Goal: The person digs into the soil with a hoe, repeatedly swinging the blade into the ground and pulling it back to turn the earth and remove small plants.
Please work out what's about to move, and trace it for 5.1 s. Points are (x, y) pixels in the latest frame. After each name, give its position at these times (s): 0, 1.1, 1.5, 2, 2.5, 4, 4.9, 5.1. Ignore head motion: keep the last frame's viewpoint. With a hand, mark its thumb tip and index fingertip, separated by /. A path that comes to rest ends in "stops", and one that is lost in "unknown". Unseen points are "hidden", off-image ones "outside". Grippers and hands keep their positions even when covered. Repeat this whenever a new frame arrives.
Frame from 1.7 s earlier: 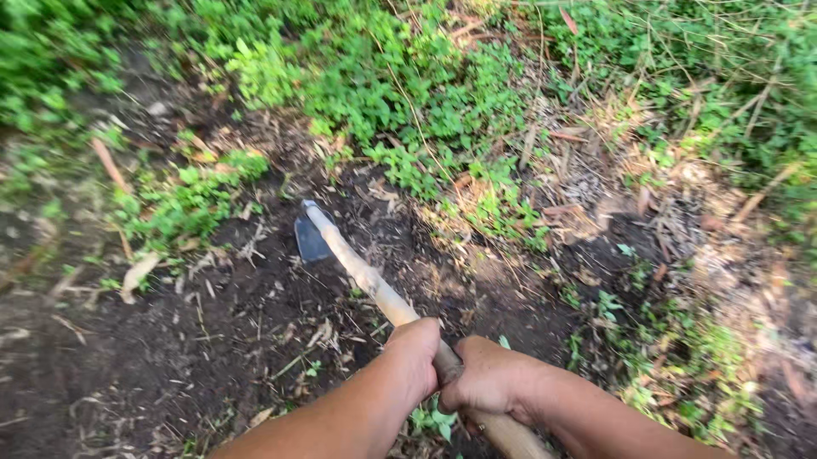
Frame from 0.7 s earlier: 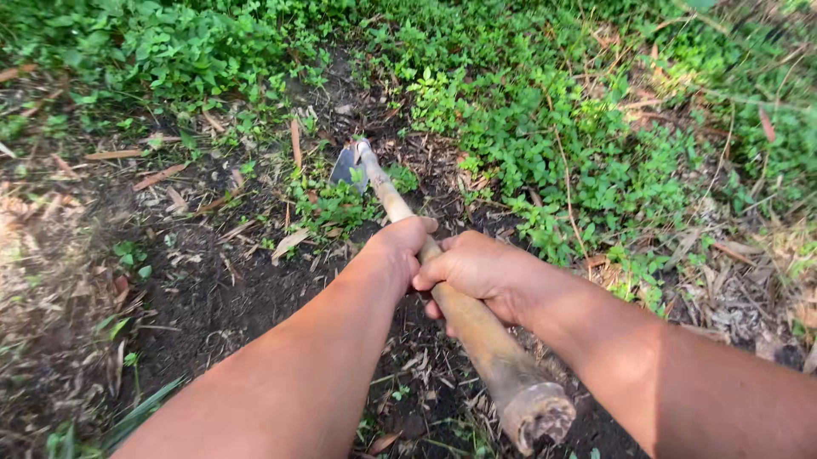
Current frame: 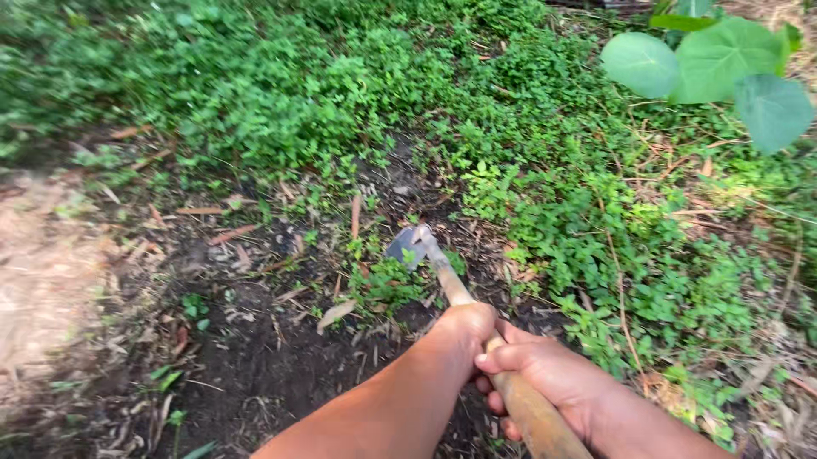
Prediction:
wooden-handled hoe: (460, 297) (473, 297) (491, 293) (486, 269) (480, 249) (448, 359) (436, 359) (449, 353)
left hand: (496, 319)/(508, 330) (495, 308)/(493, 319) (500, 300)/(506, 316) (499, 282)/(503, 295) (515, 258)/(521, 269) (483, 386)/(479, 393) (483, 424)/(487, 442) (493, 400)/(492, 406)
right hand: (472, 356)/(464, 328) (522, 385)/(509, 359) (542, 372)/(526, 346) (531, 331)/(517, 312) (567, 287)/(557, 290) outside outside outside

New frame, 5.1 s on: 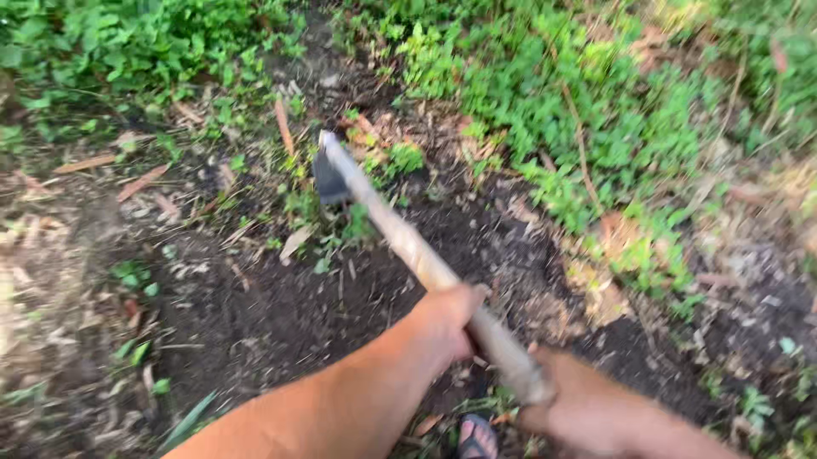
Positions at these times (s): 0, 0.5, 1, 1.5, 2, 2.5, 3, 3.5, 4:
wooden-handled hoe: (425, 265) (471, 179) (428, 297) (475, 177) (429, 194) (433, 271) (436, 313) (449, 138) (381, 289)
left hand: (480, 295)/(480, 299) outside/(441, 15) (498, 345)/(495, 353) (463, 116)/(458, 128) (440, 187)/(445, 209) (475, 290)/(482, 308) (493, 331)/(496, 340) (411, 18)/(401, 36) (428, 296)/(433, 308)
right hand: (524, 421)/(520, 380) (431, 150)/(441, 131) outside/(538, 424) (497, 282)/(509, 255) (460, 283)/(457, 280) (473, 370)/(480, 361) outside/(556, 445) (439, 207)/(456, 183) (479, 417)/(485, 392)

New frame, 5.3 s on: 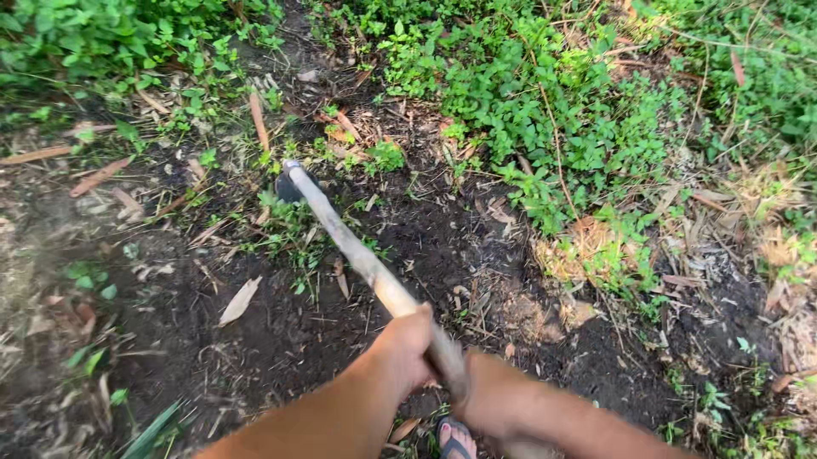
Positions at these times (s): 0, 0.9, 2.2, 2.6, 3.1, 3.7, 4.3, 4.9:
wooden-handled hoe: (389, 291) (435, 332) (391, 349) (431, 202) (359, 317) (388, 250) (388, 315) (412, 224)
left hand: (429, 300)/(443, 323) (498, 346)/(502, 351) (454, 358)/(453, 360) (379, 85)/(373, 88) (378, 279)/(382, 291) (407, 228)/(406, 232) (417, 264)/(415, 277) (452, 227)/(450, 232)

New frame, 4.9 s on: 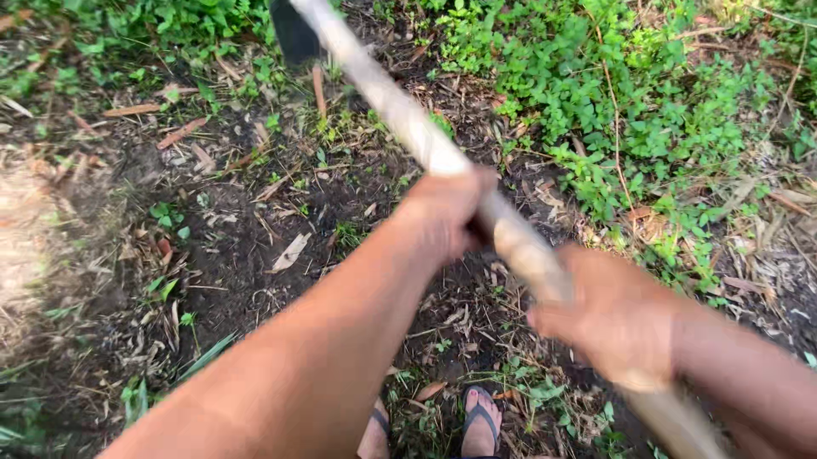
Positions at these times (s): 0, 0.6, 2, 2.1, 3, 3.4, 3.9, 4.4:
wooden-handled hoe: (453, 168) (465, 278) (527, 298) (550, 275) (448, 311) (433, 153) (432, 295) (447, 184)
left hand: (492, 176)/(490, 186) (518, 294)/(519, 307) (595, 379)/(591, 397) (604, 314)/(601, 328) (526, 318)/(525, 328) (403, 88)/(398, 96) (461, 314)/(470, 328) (439, 137)/(441, 145)
right hand: (534, 326)/(545, 297) (545, 417)/(555, 389) outside outside/(642, 433) outside/(587, 444) (445, 218)/(461, 217) (532, 441)/(531, 420) (467, 282)/(486, 272)

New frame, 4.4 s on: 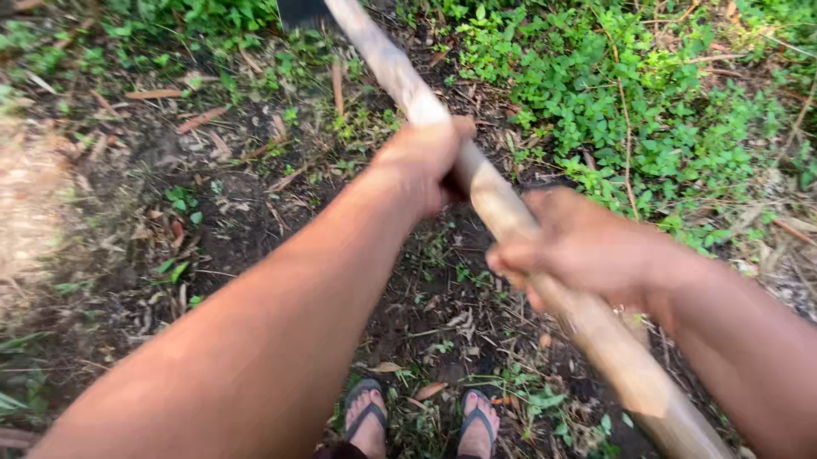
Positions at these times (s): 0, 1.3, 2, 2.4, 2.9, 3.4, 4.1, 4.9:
wooden-handled hoe: (475, 172) (402, 242) (414, 275) (443, 243) (422, 206) (440, 277) (480, 293) (590, 212)
left hand: (469, 126)/(468, 136) (409, 235)/(416, 249) (452, 285)/(456, 299) (456, 229)/(450, 236) (408, 164)/(415, 192) (492, 301)/(493, 304) (541, 348)/(541, 369) (630, 243)/(625, 259)
right hand: (491, 266)/(509, 258) (421, 289)/(430, 286) (512, 402)/(508, 377) (516, 384)/(518, 325) (453, 272)/(449, 251) (551, 434)/(541, 397) (569, 420)/(559, 405) (694, 343)/(673, 311)

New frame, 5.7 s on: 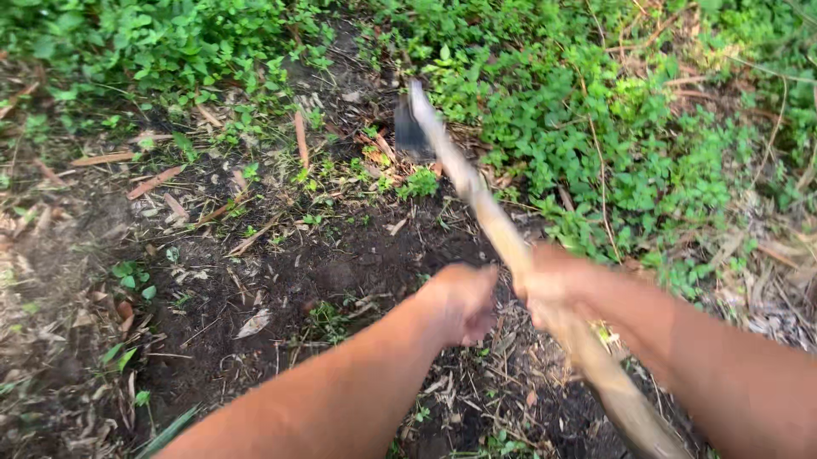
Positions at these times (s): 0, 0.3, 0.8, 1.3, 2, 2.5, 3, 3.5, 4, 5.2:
wooden-handled hoe: (504, 236) (476, 257) (477, 242) (512, 255) (579, 266) (578, 297) (630, 180) (531, 258) (595, 206) (626, 211)
left hand: (497, 267)/(494, 287) (451, 265)/(449, 283) (459, 235)/(458, 246) (520, 252)/(515, 264) (580, 268)/(563, 278) (589, 308)/(593, 325) (610, 98)/(600, 120) (588, 299)/(584, 316) (619, 216)/(607, 218) (625, 179)/(606, 184)
right hand: (521, 289)/(523, 288) (523, 344)/(527, 337) (525, 307)/(538, 315) (548, 315)/(548, 326) (641, 354)/(630, 343) outside/(671, 456) (649, 264)/(655, 248) (615, 384)/(616, 375) (679, 387)/(681, 368) (683, 366)/(680, 338)

